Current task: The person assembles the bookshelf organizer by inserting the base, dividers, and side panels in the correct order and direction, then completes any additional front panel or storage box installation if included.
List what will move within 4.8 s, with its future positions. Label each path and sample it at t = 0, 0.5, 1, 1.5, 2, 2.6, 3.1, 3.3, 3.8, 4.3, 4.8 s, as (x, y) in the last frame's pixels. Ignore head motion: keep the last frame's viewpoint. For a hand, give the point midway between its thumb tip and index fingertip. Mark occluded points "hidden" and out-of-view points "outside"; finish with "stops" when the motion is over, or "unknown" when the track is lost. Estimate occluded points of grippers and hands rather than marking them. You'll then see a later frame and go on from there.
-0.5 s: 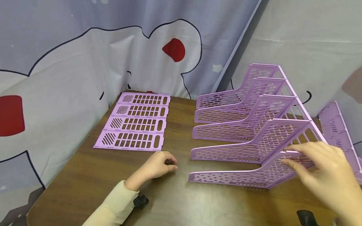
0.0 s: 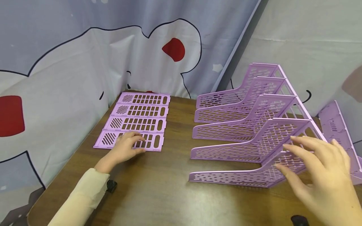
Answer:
purple four-section slotted back panel: (137, 121) (137, 122) (142, 132) (152, 139) (158, 140) stops
left hand: (144, 145) (141, 152) (148, 166) (158, 177) (163, 178) (164, 176) (165, 176) stops
right hand: (275, 158) (201, 173) (199, 172) (202, 171) (202, 171) (202, 172) (201, 172) (201, 172) (199, 154) (199, 150) (199, 149)

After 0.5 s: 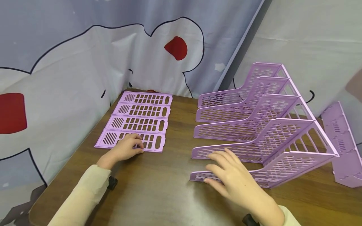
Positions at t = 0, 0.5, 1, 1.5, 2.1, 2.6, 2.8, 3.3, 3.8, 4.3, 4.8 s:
purple four-section slotted back panel: (139, 121) (144, 130) (153, 138) (160, 139) stops
left hand: (142, 150) (149, 164) (159, 176) (164, 177) (165, 175) (166, 175) stops
right hand: (202, 172) (200, 171) (203, 171) (203, 171) (204, 171) (203, 171) (202, 171) (200, 153) (200, 149) stops

